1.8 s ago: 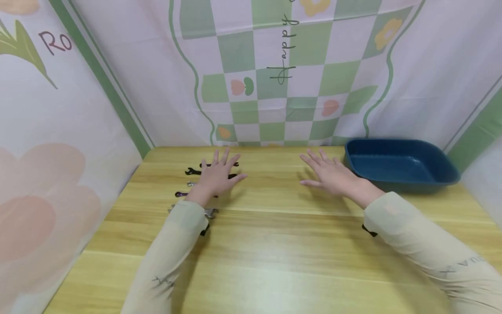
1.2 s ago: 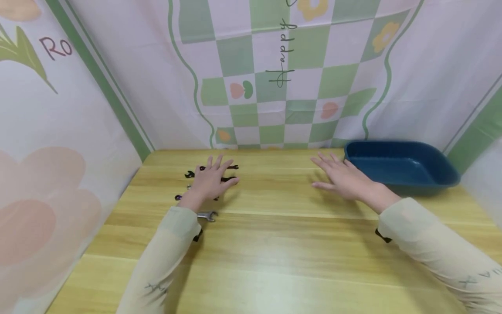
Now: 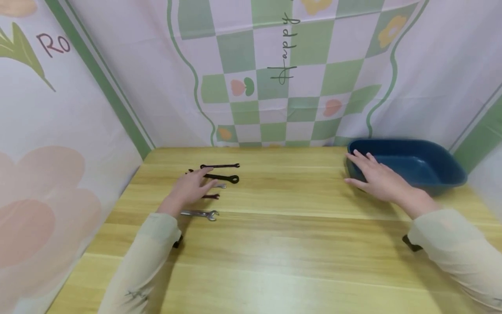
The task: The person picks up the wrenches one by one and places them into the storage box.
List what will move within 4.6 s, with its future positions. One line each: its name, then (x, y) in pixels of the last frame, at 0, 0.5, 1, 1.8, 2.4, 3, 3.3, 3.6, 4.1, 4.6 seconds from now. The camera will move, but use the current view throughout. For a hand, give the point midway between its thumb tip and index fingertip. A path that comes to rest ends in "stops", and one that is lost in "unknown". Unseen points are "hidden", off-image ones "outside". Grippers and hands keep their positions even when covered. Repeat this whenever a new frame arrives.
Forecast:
dark blue plastic storage box: (406, 164) (406, 164) (403, 165) (398, 167) (397, 168) (392, 169) (388, 170) (383, 171) (374, 170) (366, 171)
left hand: (226, 175) (222, 185) (223, 190) (218, 195) (214, 197) stops
right hand: (355, 167) (357, 172) (358, 173) (354, 174) (352, 174) (347, 176) (345, 177) (340, 178) (331, 178) (325, 178)

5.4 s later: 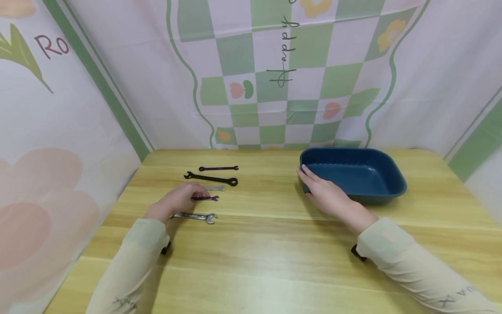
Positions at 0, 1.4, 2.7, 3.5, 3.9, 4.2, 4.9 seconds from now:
dark blue plastic storage box: (352, 174) (330, 177) (316, 180) stops
purple wrench: (197, 199) (197, 199) (198, 199) (199, 198) (200, 199) (202, 197) (212, 193)
left hand: (210, 199) (211, 199) (211, 199) (211, 199) (211, 198) (214, 198) (224, 194)
right hand: (312, 183) (292, 186) (277, 189) (274, 190) (272, 191) (272, 192) (278, 189)

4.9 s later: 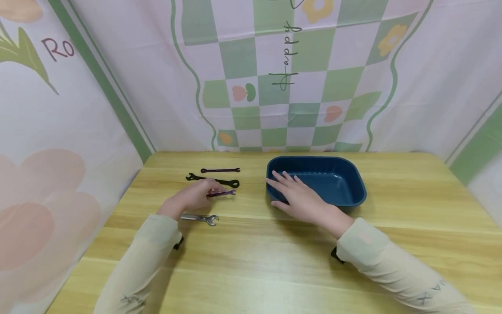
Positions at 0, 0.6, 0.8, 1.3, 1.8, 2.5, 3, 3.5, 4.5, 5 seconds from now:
purple wrench: (213, 194) (225, 192) (227, 191) (229, 187) (231, 181) (244, 178) (256, 177) (270, 174) (294, 178) (299, 181)
left hand: (226, 196) (237, 192) (240, 191) (243, 188) (245, 183) (257, 178) (267, 177) (281, 175) (304, 179) (308, 181)
right hand: (279, 191) (301, 189) (313, 186) (340, 181) (354, 181) (359, 185) stops

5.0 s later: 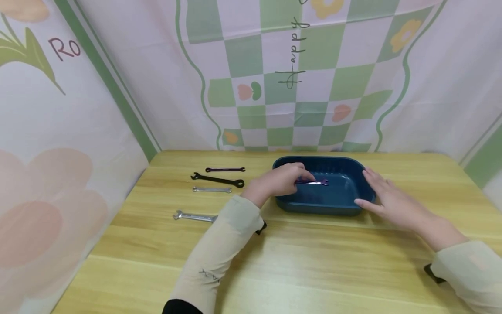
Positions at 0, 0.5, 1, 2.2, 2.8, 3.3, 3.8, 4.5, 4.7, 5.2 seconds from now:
purple wrench: (305, 182) (311, 185) (315, 188) (320, 194) (317, 199) stops
left hand: (315, 182) (322, 186) (326, 189) (330, 197) (331, 200) (330, 200) (329, 198) stops

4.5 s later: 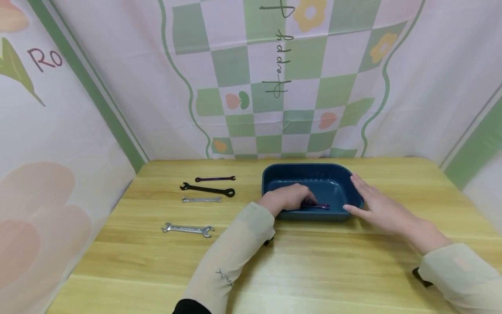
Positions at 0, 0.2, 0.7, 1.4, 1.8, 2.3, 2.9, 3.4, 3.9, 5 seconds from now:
left hand: (319, 203) (320, 203) (319, 201) (319, 192) (314, 188) (305, 190) (280, 194) (259, 195) (241, 200) (218, 220)

